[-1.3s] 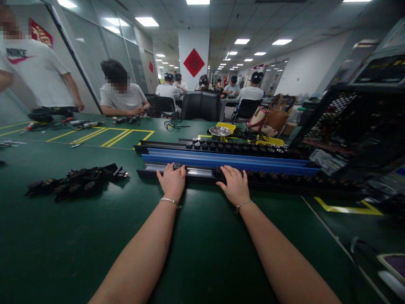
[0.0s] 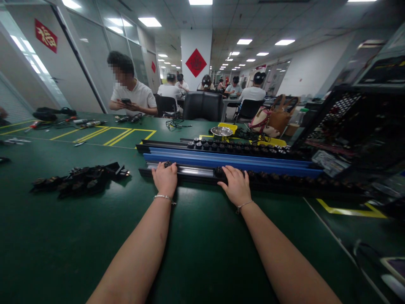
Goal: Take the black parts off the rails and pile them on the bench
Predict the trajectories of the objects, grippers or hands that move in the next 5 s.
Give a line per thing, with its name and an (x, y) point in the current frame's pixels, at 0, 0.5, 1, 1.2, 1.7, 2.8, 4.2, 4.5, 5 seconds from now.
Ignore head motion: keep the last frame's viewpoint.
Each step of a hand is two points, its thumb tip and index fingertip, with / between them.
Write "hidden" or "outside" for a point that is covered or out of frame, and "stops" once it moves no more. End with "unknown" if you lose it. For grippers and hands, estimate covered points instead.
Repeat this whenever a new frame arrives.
black plastic socket module: (168, 165) (168, 164) (170, 165) (170, 165) (170, 165) (163, 163) (151, 162) (148, 162) (146, 162)
left hand: (173, 165)/(175, 167) (174, 165)/(174, 166) (177, 168)/(175, 162) (178, 169)/(175, 162) (178, 169)/(176, 164) (172, 166)/(169, 162) (157, 162)/(158, 163) (154, 162)/(156, 164) (152, 162)/(154, 163)

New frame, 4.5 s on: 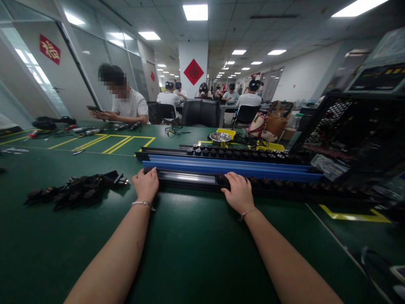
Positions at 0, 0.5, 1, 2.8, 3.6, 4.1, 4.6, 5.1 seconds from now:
black plastic socket module: (148, 171) (145, 171) (142, 170) (110, 178) (109, 182) stops
left hand: (154, 170)/(156, 171) (151, 170)/(153, 170) (148, 171)/(150, 170) (119, 176)/(119, 179) (195, 183)/(195, 169) (217, 193)/(216, 173) (217, 195)/(219, 176) (217, 195)/(220, 178)
right hand: (225, 187)/(224, 176) (225, 187)/(224, 176) (225, 187)/(225, 176) (225, 188)/(224, 177) (225, 188)/(224, 176) (224, 191)/(221, 176) (220, 192)/(218, 177) (221, 192)/(217, 180)

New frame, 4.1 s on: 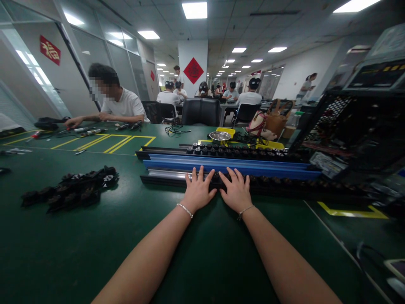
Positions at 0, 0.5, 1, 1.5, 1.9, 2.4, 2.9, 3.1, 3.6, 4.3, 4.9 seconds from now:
black plastic socket module: (216, 178) (214, 178) (213, 178) (212, 178) (211, 178) (209, 177) (208, 177) (208, 177) (206, 177) (204, 177) (203, 176)
right hand: (222, 188)/(219, 174) (218, 190)/(216, 175) (219, 190)/(215, 178) (218, 190)/(215, 177) (219, 189)/(217, 177) (221, 189)/(217, 180) stops

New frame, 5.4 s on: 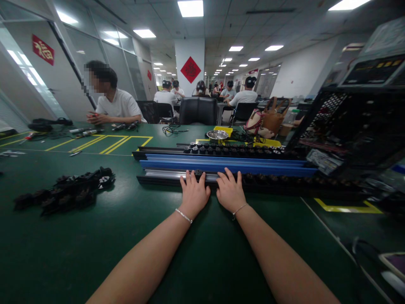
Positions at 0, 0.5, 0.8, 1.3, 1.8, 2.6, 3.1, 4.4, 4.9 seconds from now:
black plastic socket module: (198, 175) (196, 174) (196, 173) (194, 173) (191, 173) (189, 172) (187, 172) (180, 172) (176, 171)
left hand: (207, 187)/(204, 173) (206, 186)/(201, 172) (207, 185)/(202, 172) (206, 182)/(200, 171) (204, 181)/(198, 171) (200, 179)/(195, 171) (195, 178)/(193, 170) (186, 175)/(187, 170) (183, 175)/(183, 169)

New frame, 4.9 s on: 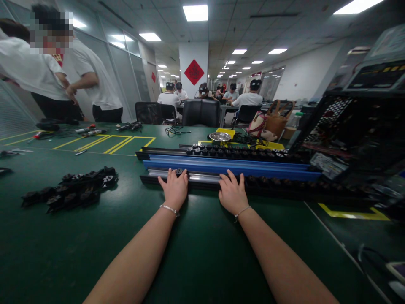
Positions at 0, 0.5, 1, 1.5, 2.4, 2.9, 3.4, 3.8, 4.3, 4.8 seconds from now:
black plastic socket module: (179, 172) (175, 172) (171, 172) (167, 172) (160, 170) (157, 171) (154, 170) (152, 169) (149, 170) (146, 170)
left hand: (186, 176)/(185, 170) (182, 175)/(181, 170) (177, 174)/(178, 170) (173, 173)/(173, 170) (165, 171)/(166, 170) (163, 170)/(163, 169) (159, 169)/(161, 168) (157, 169)/(159, 168) (154, 168)/(154, 168) (150, 169)/(153, 168)

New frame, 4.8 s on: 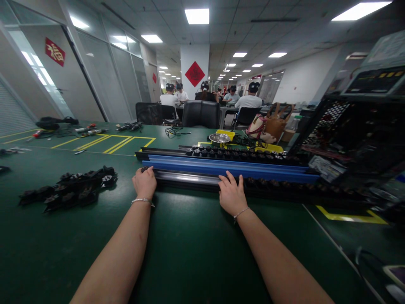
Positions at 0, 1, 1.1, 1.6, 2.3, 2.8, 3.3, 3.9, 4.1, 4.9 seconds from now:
black plastic socket module: (145, 170) (140, 169) (140, 169) (136, 169) (107, 171) stops
left hand: (149, 169)/(153, 169) (143, 169)/(148, 169) (143, 169)/(148, 169) (141, 169)/(144, 170) (115, 172)/(106, 172) (96, 176)/(91, 176) (116, 170)/(107, 162) (209, 187)/(202, 173) (209, 187)/(203, 174) (207, 189)/(207, 177)
right hand: (222, 190)/(217, 185) (222, 191)/(219, 186) (222, 191)/(218, 186) (222, 191)/(218, 186) (221, 192)/(216, 183) (222, 192)/(217, 181) (223, 192)/(224, 177) (224, 189)/(224, 177) (223, 190)/(222, 177) (219, 191)/(221, 174)

